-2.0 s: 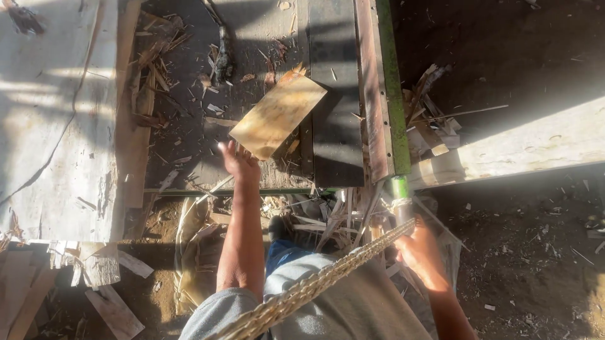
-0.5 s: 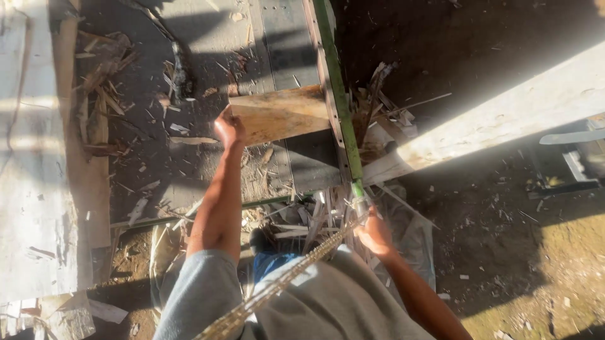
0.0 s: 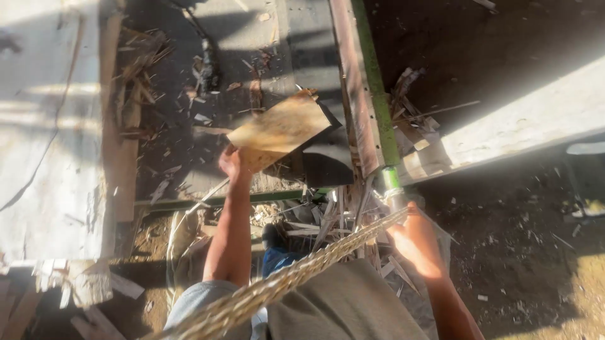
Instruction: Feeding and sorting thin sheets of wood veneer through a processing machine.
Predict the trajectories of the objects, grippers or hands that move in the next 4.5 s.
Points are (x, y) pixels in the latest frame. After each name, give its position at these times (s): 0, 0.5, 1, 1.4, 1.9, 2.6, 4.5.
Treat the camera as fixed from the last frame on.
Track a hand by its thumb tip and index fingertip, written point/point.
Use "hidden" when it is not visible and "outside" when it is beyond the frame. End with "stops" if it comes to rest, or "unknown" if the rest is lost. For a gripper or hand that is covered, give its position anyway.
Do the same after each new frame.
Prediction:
small rectangular veneer piece: (280, 130) (274, 211) outside hidden hidden hidden hidden
long orange-stained veneer sheet: (79, 123) (79, 123) (79, 123) (79, 123) (79, 123) (98, 112) (75, 193)
green cutter blade lever with metal handle: (367, 85) (318, 127) stops
left hand: (240, 142)/(236, 139) (233, 232)/(230, 224) outside (101, 264)/(71, 273) (90, 270)/(79, 273) (27, 243)/(26, 252) unknown

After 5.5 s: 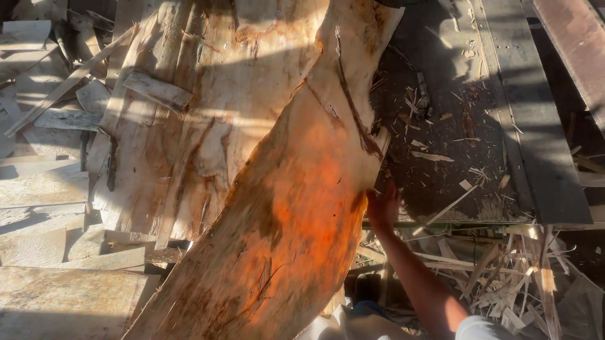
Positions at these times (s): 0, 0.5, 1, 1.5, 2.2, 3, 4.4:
long orange-stained veneer sheet: (302, 184) (346, 183) (464, 149) (496, 137) (420, 160) outside (487, 152)
green cutter blade lever with metal handle: (577, 47) (577, 47) (577, 47) (577, 47) (577, 47) hidden outside
right hand: (367, 189)/(392, 178) (414, 204)/(404, 192) (603, 172)/(583, 155) (572, 169)/(555, 157) (454, 221)/(475, 216) outside outside

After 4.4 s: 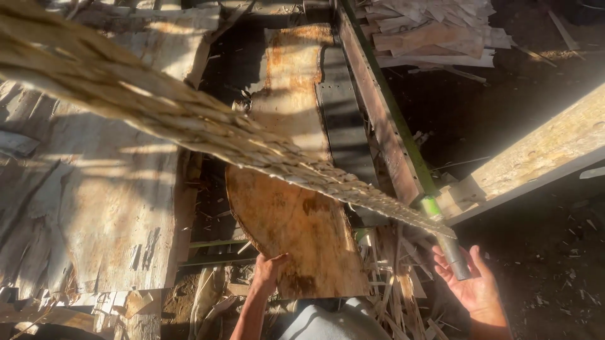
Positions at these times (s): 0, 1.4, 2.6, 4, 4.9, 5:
long orange-stained veneer sheet: (291, 165) (225, 215) (182, 238) (320, 154) (351, 165) (359, 163)
green cutter blade lever with metal handle: (383, 109) (394, 115) (394, 115) (407, 119) (426, 120) (425, 118)
left hand: (287, 254)/(289, 254) outside unknown
right hand: (467, 249)/(443, 243) (263, 204)/(262, 187) (316, 180)/(312, 174) (475, 236)/(451, 231) (473, 245)/(465, 233) (470, 246)/(463, 233)

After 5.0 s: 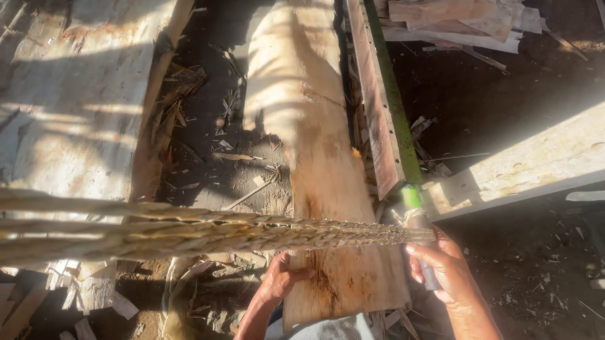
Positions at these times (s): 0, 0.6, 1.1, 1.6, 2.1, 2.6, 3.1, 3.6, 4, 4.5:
long orange-stained veneer sheet: (317, 146) (311, 145) (320, 136) (322, 125) (322, 116) (325, 117) (325, 112) (326, 112) (322, 113) (312, 128)
green cutter blade lever with metal handle: (381, 99) (381, 107) (378, 110) (372, 118) (371, 117) (366, 125) (365, 124) (362, 127) (361, 126) (366, 137)
left hand: (312, 271)/(311, 261) (308, 270)/(307, 251) (316, 258)/(315, 246) (321, 233)/(320, 226) (317, 218)/(305, 209) (317, 204)/(307, 191) (318, 191)/(308, 177) (316, 179)/(307, 171) (310, 178)/(299, 166) (301, 193)/(292, 182)
right hand: (411, 247)/(409, 232) (410, 247)/(408, 231) (413, 245)/(410, 230) (404, 248)/(403, 234) (400, 246)/(405, 233) (389, 248)/(397, 238) (386, 249)/(395, 236) (392, 256)/(397, 245) (387, 255)/(396, 240) (374, 256)/(382, 244)

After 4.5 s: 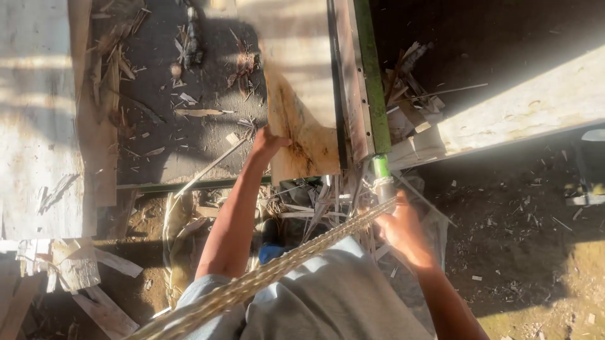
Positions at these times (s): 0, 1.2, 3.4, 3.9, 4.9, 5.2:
long orange-stained veneer sheet: (298, 61) (298, 67) (290, 55) (281, 59) (301, 35) (308, 29)
green cutter blade lever with metal handle: (362, 76) (366, 82) (399, 30) stops
pale jagged veneer offcut: hidden hidden hidden outside (31, 149) (31, 149)
left hand: (289, 143)/(279, 131) (328, 157)/(304, 137) (318, 202)/(300, 179) (299, 220)/(280, 193) (328, 214)/(314, 178) (313, 202)/(311, 178)
right hand: (370, 213)/(380, 198) (389, 216)/(382, 203) unknown

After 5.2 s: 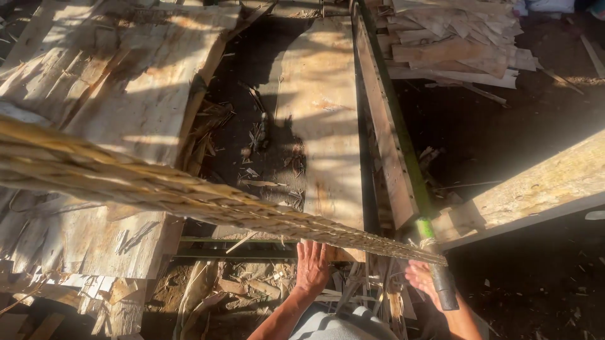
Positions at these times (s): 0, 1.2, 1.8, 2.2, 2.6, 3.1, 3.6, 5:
long orange-stained veneer sheet: (328, 127) (345, 115) (317, 139) (320, 158) (330, 158) (344, 174) (349, 161) (347, 161)
green cutter blade lever with metal handle: (389, 127) (389, 127) (389, 127) (399, 137) (405, 138) (402, 139) (398, 141) (390, 161)
left hand: (324, 262)/(323, 239) (370, 288)/(367, 260) (290, 252)/(298, 245) (307, 265)/(303, 254) (309, 273)/(309, 265) (327, 285)/(329, 276) (328, 254)/(323, 236) (336, 239)/(329, 218)
right hand: (417, 262)/(413, 258) (345, 225)/(353, 222) (396, 269)/(394, 269) (448, 263)/(431, 251) (433, 278)/(433, 255) (430, 276)/(431, 253) (425, 277)/(427, 252) (399, 277)/(409, 270)

